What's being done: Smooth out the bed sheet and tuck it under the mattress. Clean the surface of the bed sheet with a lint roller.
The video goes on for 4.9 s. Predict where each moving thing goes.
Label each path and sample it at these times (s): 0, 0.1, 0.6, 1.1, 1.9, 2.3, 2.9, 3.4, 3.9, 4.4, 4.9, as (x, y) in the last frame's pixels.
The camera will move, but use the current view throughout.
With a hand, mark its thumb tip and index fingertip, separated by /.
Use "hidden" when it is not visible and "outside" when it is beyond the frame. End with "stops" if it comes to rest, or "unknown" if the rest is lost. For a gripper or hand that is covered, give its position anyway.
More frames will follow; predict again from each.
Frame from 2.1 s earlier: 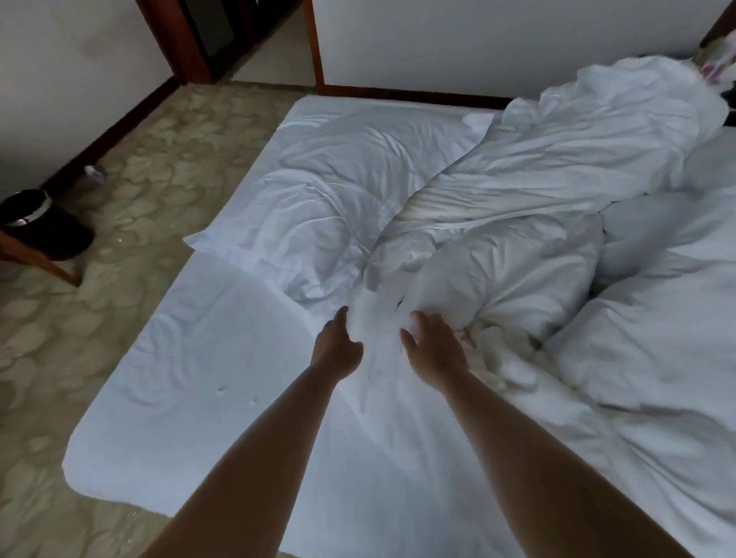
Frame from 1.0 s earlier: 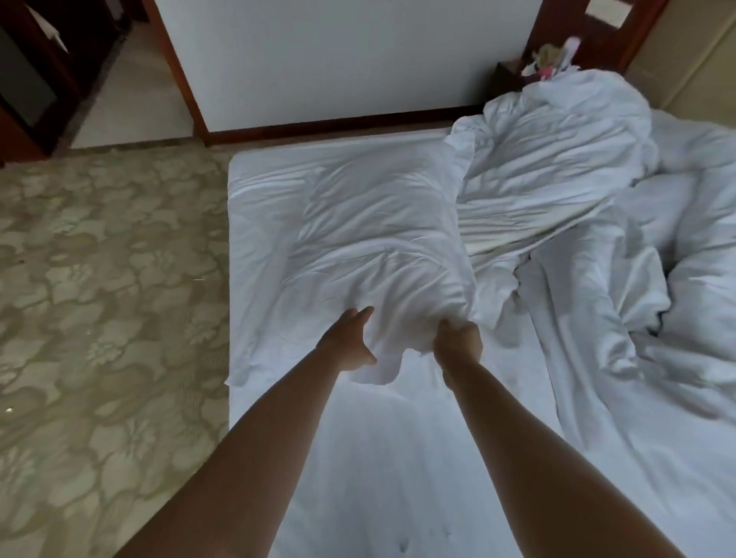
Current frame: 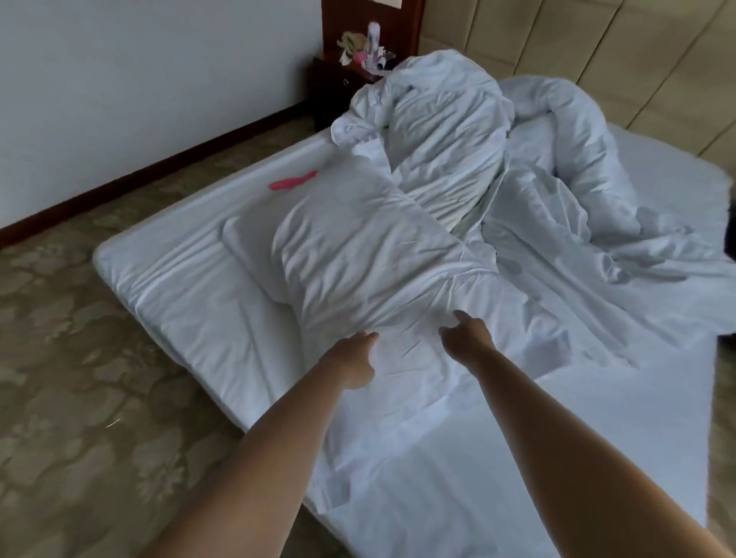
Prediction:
white pillow: (379, 299) (381, 295) (384, 251) (366, 246) (399, 189) (397, 233) (401, 232) (385, 234) stops
pink lint roller: (301, 179) (301, 179) (301, 179) (301, 179) (301, 179) (301, 179) (301, 179) (307, 182) (257, 202) (193, 236) (136, 258)
left hand: (364, 361)/(375, 325) (358, 346)/(373, 315) (325, 258)/(329, 247) (326, 222)/(333, 209) (353, 172)/(373, 145) (355, 197)/(373, 178) (323, 177)/(331, 171) (294, 189)/(297, 183) (248, 208)/(244, 207) (179, 242)/(176, 240) (135, 256)/(126, 268)
right hand: (447, 329)/(456, 313) (422, 323)/(428, 307) (419, 251)/(442, 256) (427, 219)/(463, 239) (434, 85)/(442, 79) (429, 176)/(454, 180) (358, 167)/(374, 160) (347, 177)/(366, 169) (312, 185)/(333, 176) (230, 233)/(241, 237) (163, 271)/(172, 282)

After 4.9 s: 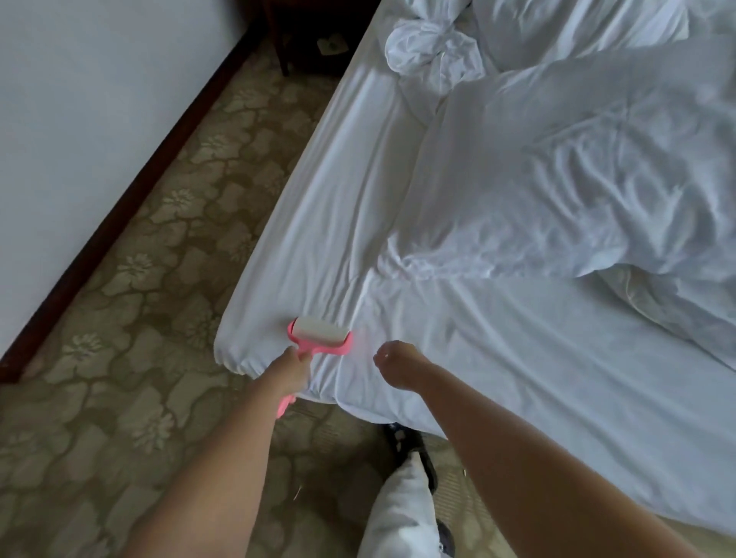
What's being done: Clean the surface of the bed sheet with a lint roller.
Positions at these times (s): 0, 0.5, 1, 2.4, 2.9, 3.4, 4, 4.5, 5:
pink lint roller: (313, 346) (319, 340) (321, 324) (338, 388) (288, 337) (242, 296) (370, 380) (449, 412) (389, 375)
left hand: (314, 345)/(302, 363) (319, 347)/(317, 355) (280, 327)/(283, 330) (280, 390)/(275, 343) (247, 378)/(249, 343) (215, 337)/(218, 340) (298, 390)/(304, 358) (354, 407)/(359, 362) (342, 390)/(346, 333)
right hand: (380, 352)/(382, 356) (324, 376)/(319, 391) (328, 331)/(308, 349) (338, 382)/(351, 414) (283, 336)/(311, 361) (239, 299)/(266, 317) (368, 381)/(402, 402) (449, 410)/(486, 433) (389, 376)/(424, 398)

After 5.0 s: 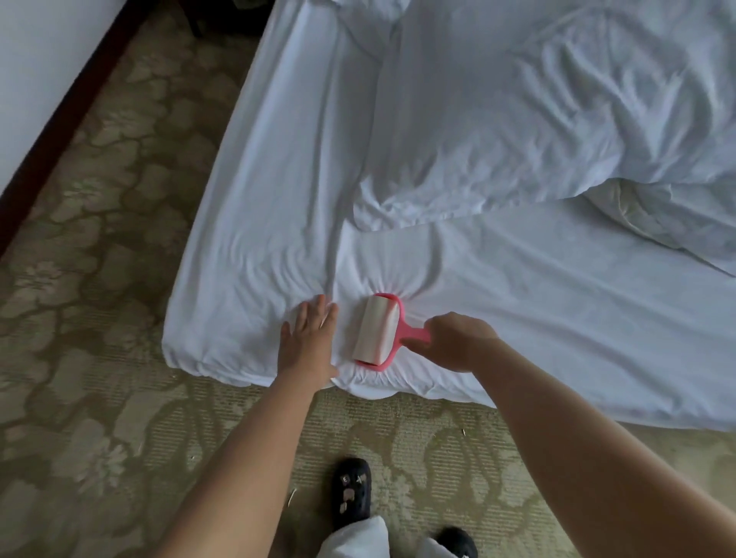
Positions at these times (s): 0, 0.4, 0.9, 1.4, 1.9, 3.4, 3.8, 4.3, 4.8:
pink lint roller: (393, 333) (474, 348) (658, 382) (687, 388) outside outside outside outside outside
left hand: (336, 365)/(330, 297) (369, 358)/(383, 302) (522, 409)/(519, 325) (570, 411)/(566, 324) (639, 421)/(619, 323) (711, 426)/(686, 319) (706, 423)/(683, 319) stops
right hand: (394, 334)/(437, 351) (475, 347)/(509, 363) (668, 382)/(703, 400) (698, 387)/outside outside outside outside outside outside

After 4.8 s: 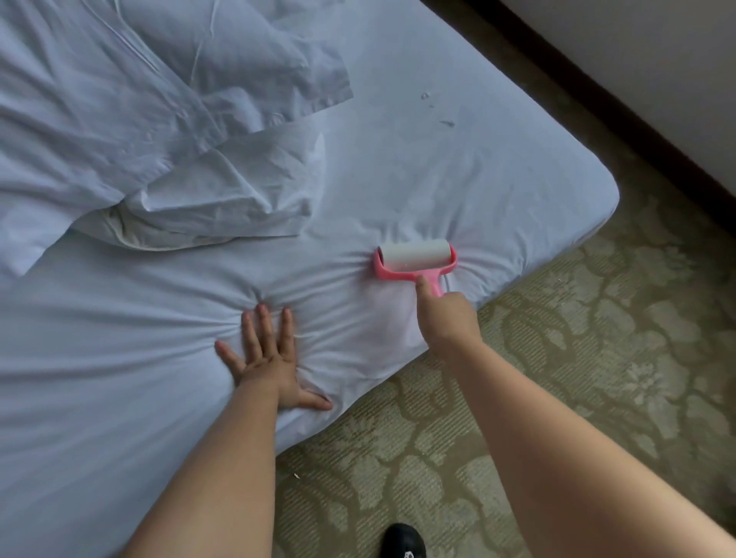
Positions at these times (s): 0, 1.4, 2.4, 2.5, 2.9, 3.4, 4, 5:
pink lint roller: (420, 270) (450, 158) (452, 113) (459, 128) (450, 107) (432, 56) (497, 170) (466, 56)
left hand: (337, 404)/(279, 306) (425, 248)/(369, 176) (422, 202)/(370, 140) (423, 203)/(371, 143) (426, 190)/(366, 134) (422, 183)/(366, 127) (447, 258)/(398, 185) (468, 162)/(405, 111)
right hand: (423, 271)/(429, 309) (459, 154)/(453, 187) (458, 114)/(459, 137) (465, 129)/(464, 151) (453, 108)/(453, 128) (435, 58)/(436, 81) (504, 164)/(504, 194) (470, 59)/(467, 81)

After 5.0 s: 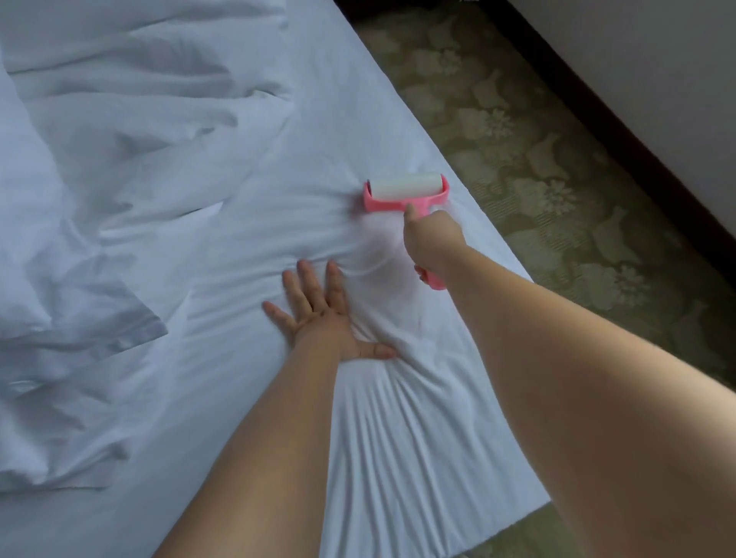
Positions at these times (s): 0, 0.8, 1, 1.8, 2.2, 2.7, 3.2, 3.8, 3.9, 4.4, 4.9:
pink lint roller: (411, 201) (454, 317) (484, 405) (476, 353) (426, 224) (481, 299) (621, 497) (550, 341) (531, 306) (471, 210) (539, 296)
left hand: (398, 352)/(324, 263) (425, 480)/(365, 358) (413, 539)/(369, 401) (460, 469)/(373, 353) (444, 392)/(356, 305) (453, 401)/(360, 317) (514, 553)/(432, 426) (531, 433)/(407, 348) (516, 390)/(392, 324) (481, 350)/(381, 286) (490, 381)/(395, 316)
right hand: (416, 207)/(411, 235) (462, 319)/(470, 356) (498, 410)/(503, 450) (493, 367)/(493, 391) (431, 225)/(434, 253) (491, 301)/(505, 339) (645, 512)/(646, 557) (568, 342)/(571, 381) (550, 309)/(554, 343) (482, 211)/(484, 242) (559, 300)/(561, 332)

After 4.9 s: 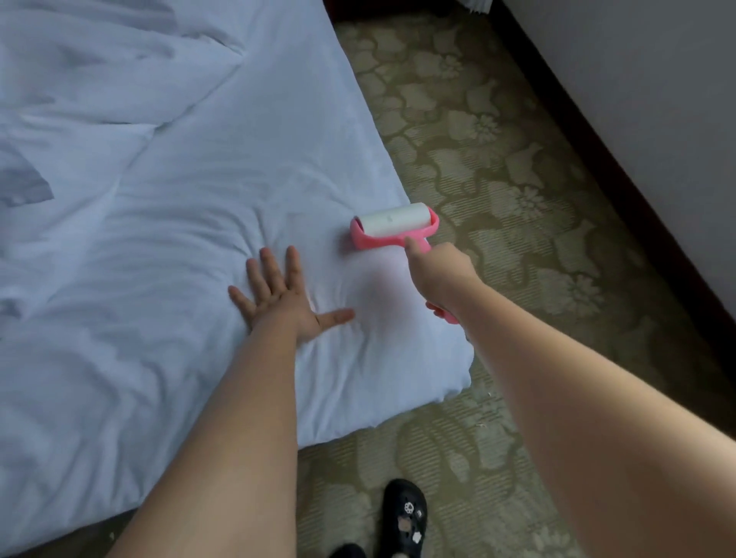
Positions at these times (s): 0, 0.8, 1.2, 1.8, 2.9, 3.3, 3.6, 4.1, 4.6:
pink lint roller: (400, 235) (438, 316) (404, 218) (369, 132) (322, 46) (327, 40) outside (333, 33) outside
left hand: (357, 312)/(287, 246) (384, 385)/(333, 291) (381, 299)/(321, 227) (381, 211)/(294, 181) (333, 136)/(252, 111) (351, 123)/(266, 103) (347, 113)/(265, 82) (342, 107)/(269, 76) (354, 78)/(281, 46)
right hand: (413, 238)/(420, 273) (455, 319)/(462, 357) (414, 220)/(415, 250) (378, 140)/(383, 162) (326, 43)/(336, 73) (328, 28)/(335, 71) outside/(311, 32) (330, 25)/(340, 70) outside/(331, 4)

